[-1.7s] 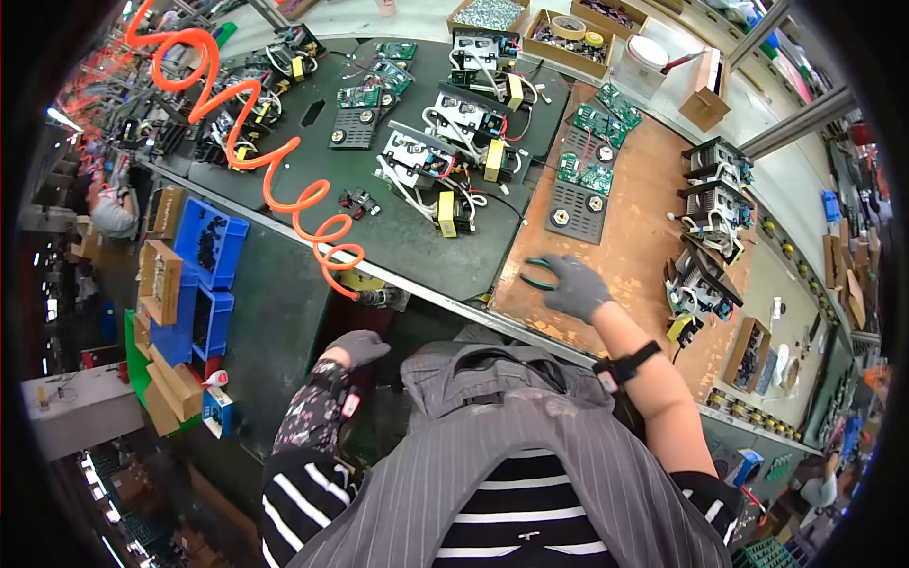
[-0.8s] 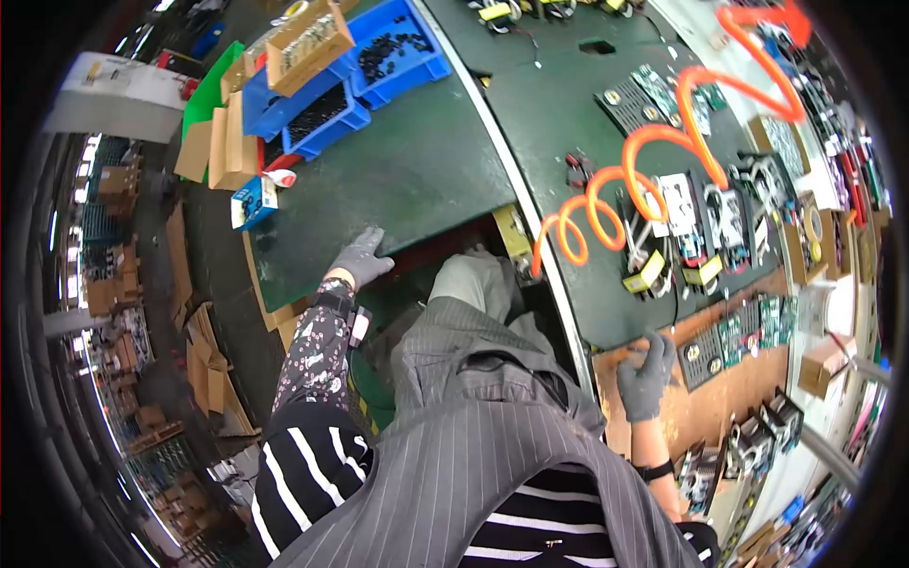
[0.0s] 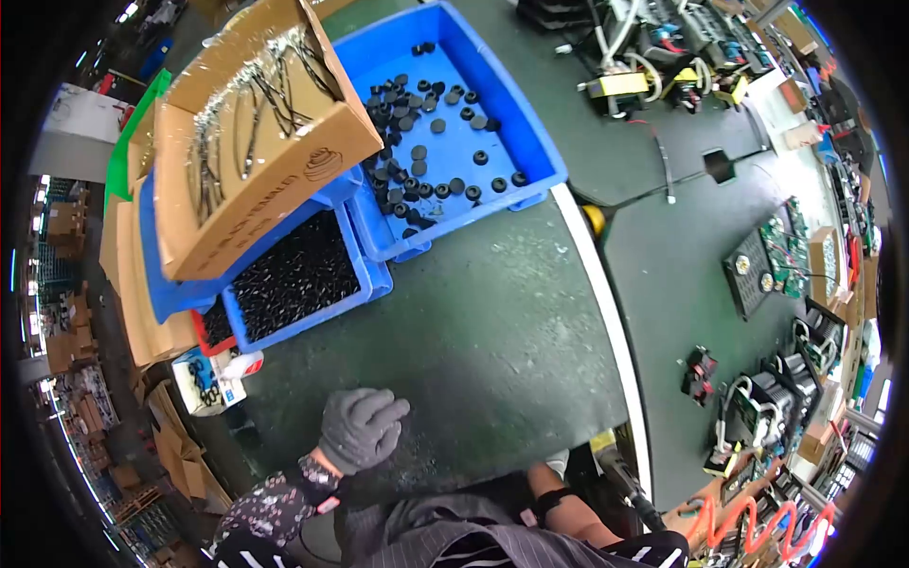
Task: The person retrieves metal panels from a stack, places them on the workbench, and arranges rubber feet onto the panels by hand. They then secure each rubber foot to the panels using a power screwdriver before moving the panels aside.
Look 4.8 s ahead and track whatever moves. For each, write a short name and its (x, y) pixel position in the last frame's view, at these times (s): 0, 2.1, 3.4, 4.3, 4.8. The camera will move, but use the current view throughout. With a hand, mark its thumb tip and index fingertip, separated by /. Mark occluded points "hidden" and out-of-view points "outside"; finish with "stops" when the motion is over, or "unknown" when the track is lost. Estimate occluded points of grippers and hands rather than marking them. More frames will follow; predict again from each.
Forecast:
left hand: (394, 423)/(404, 406) (402, 427)/(411, 413) (548, 434)/(605, 412) (547, 438)/(603, 412) (547, 444)/(603, 418)
right hand: (477, 477)/(467, 478) (496, 462)/(491, 453) outside outside outside

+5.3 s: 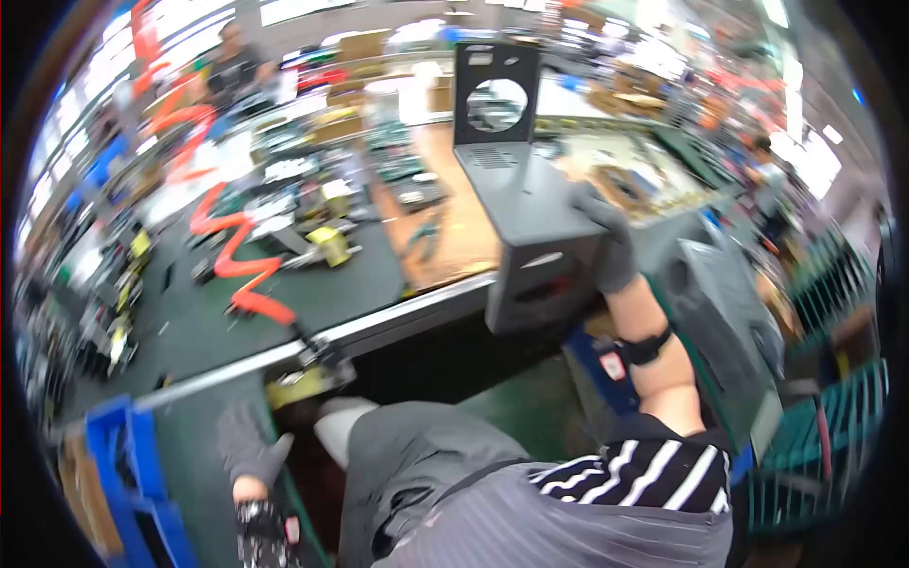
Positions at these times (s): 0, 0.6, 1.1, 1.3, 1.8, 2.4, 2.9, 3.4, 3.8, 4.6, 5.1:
gray vented metal panel: (523, 199) outside outside (267, 560) (285, 546) outside outside outside stops
gray vented metal panel: hidden hidden (238, 465) (235, 453) (234, 488) (243, 513) (242, 511) (225, 451) (231, 467) (221, 472) (215, 474)
left hand: (287, 444)/(241, 404) outside outside outside/(284, 558) (367, 550)/(351, 537) outside outside outside outside unknown
right hand: (595, 202)/(577, 203) (289, 537)/(260, 536) (259, 416)/(250, 412) (251, 410)/(243, 403) (252, 461)/(234, 441) (305, 505)/(246, 488) (284, 480)/(239, 476) (268, 420)/(234, 418) (303, 473)/(243, 452) unknown

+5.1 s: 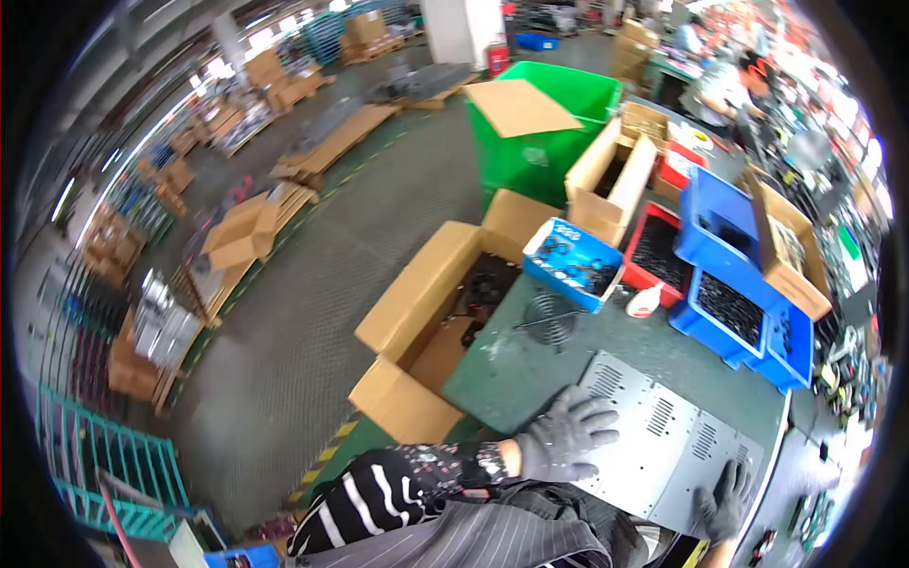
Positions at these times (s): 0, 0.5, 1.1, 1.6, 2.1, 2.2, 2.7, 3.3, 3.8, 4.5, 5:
handful of black rubber feet: hidden hidden hidden hidden hidden hidden hidden hidden hidden (737, 402) (670, 423)
left hand: (592, 470)/(613, 432) (599, 461)/(613, 437) (596, 454)/(603, 438) (603, 449)/(606, 435) (607, 453)/(612, 437) (609, 455)/(614, 438) (611, 455)/(616, 439) (609, 456)/(614, 440) (609, 458)/(611, 440) (598, 459)/(617, 435) (625, 455)/(664, 398)
right hand: (706, 489)/(737, 463) (806, 356)/(809, 349) (764, 344)/(760, 340) (764, 356)/(755, 347) (761, 343)/(759, 326) (758, 350)/(757, 332) (756, 350)/(757, 321) (754, 343)/(750, 327) (768, 342)/(764, 337) (732, 411)/(737, 409) (663, 450)/(691, 414)

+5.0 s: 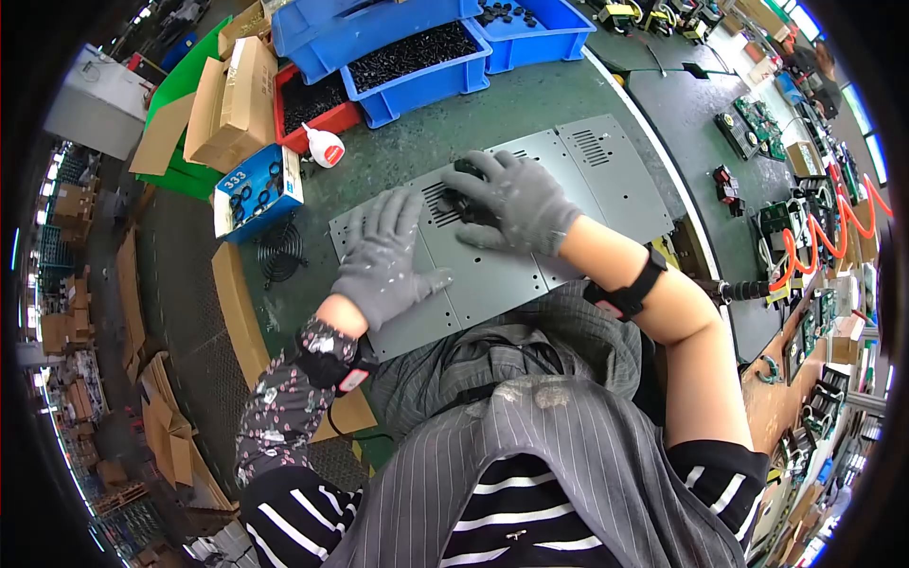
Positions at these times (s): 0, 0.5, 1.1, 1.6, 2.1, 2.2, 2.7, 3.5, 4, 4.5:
pneumatic screwdriver: (717, 291) (717, 291) (717, 291) (717, 291) (717, 291) (717, 291) (717, 291) (708, 294) (798, 313) (585, 246)
handful of black screws: hidden hidden hidden hidden hidden hidden (303, 116) (251, 126) (327, 265) (439, 298)
left hand: (445, 273)/(414, 193) (487, 229)/(485, 162) (336, 217)/(327, 178) (273, 162)/(267, 140) (329, 104)/(319, 91) (328, 104)/(319, 95) (305, 100)/(305, 98) (250, 105)/(261, 93) (323, 231)/(337, 209) (431, 253)/(458, 276)
right hand: (470, 231)/(457, 174) (565, 226)/(583, 150) (561, 164)/(556, 135) (512, 123)/(505, 119) (554, 187)/(547, 176) (575, 183)/(569, 172) (673, 326)/(667, 341) (688, 302)/(695, 284) (820, 320)/(810, 275) (592, 245)/(626, 169)

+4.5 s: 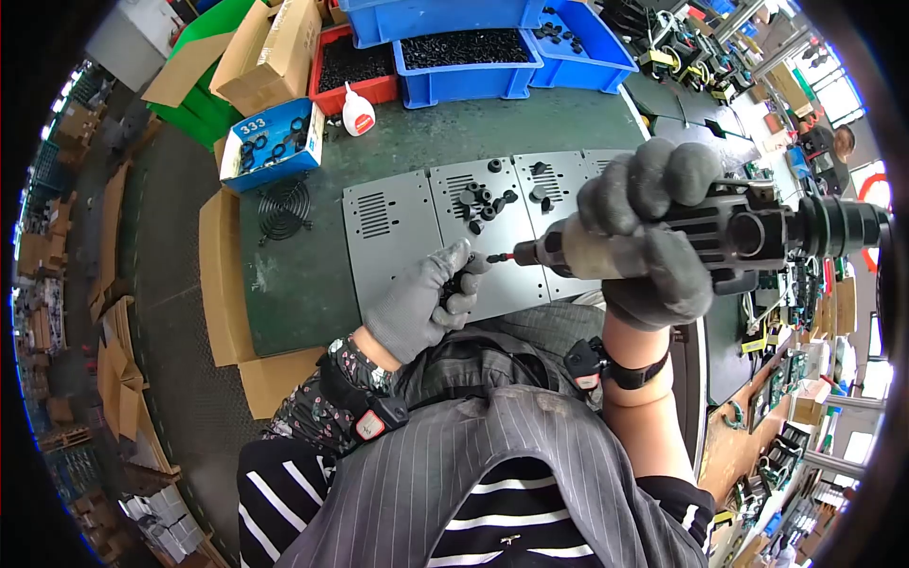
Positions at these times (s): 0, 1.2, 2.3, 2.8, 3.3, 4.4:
pneumatic screwdriver: (689, 234) (679, 232) (580, 108) (471, 47) (425, 48) (603, 162)
handful of black screws: (453, 285) (469, 286) hidden hidden hidden (420, 259)
black rubber foot: hidden hidden (425, 202) (426, 181) (428, 181) (437, 181)
left hand: (456, 238)/(476, 267) (475, 241)/(491, 259) (418, 208)/(418, 191) (435, 186)/(435, 172) (436, 183)/(430, 174) (421, 223)/(448, 212)
right hand: (660, 246)/(691, 192) (672, 223)/(684, 165) (581, 125)/(590, 86) (453, 79)/(474, 55) (408, 100)/(423, 72) (607, 172)/(622, 110)

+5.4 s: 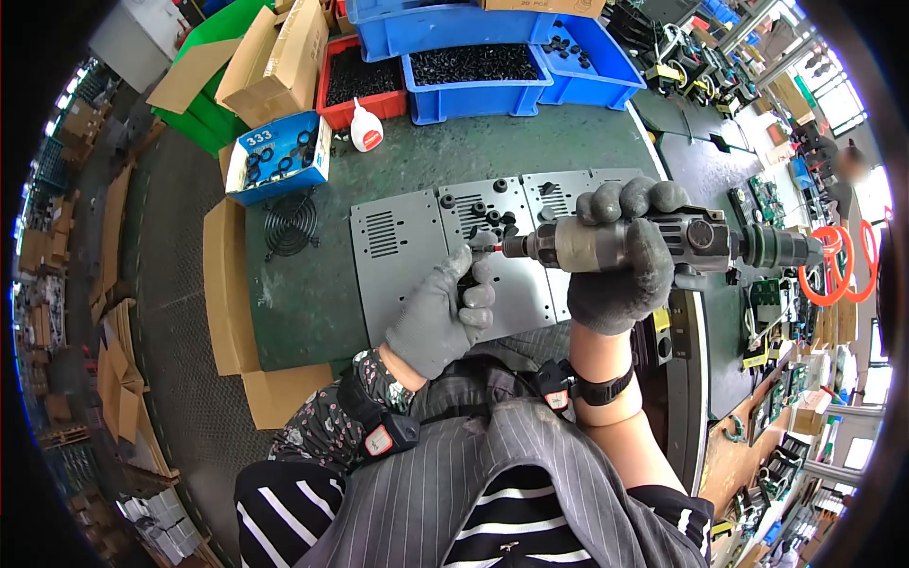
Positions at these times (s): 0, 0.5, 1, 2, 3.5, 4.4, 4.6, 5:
pneumatic screwdriver: (653, 241) (667, 202) (590, 121) (469, 72) (681, 225) (516, 102) (415, 81) (335, 97)
handful of black screws: (466, 288) hidden hidden hidden (482, 278) hidden hidden hidden
black rubber foot: hidden (470, 204) (420, 200) (429, 203) (429, 205) (429, 205) (429, 205) hidden
left hand: (458, 245)/(488, 241) (468, 209)/(470, 192) (416, 208)/(414, 194) (416, 198)/(408, 183) (502, 236)/(516, 235) (348, 227)/(347, 213) (355, 227)/(353, 213) (359, 224)/(348, 216)
right hand: (639, 235)/(661, 193) (672, 185)/(676, 155) (550, 108)/(565, 88) (406, 121)/(421, 91) (693, 220)/(695, 186) (466, 112)/(491, 83) (361, 112)/(380, 81) (298, 150)/(310, 118)

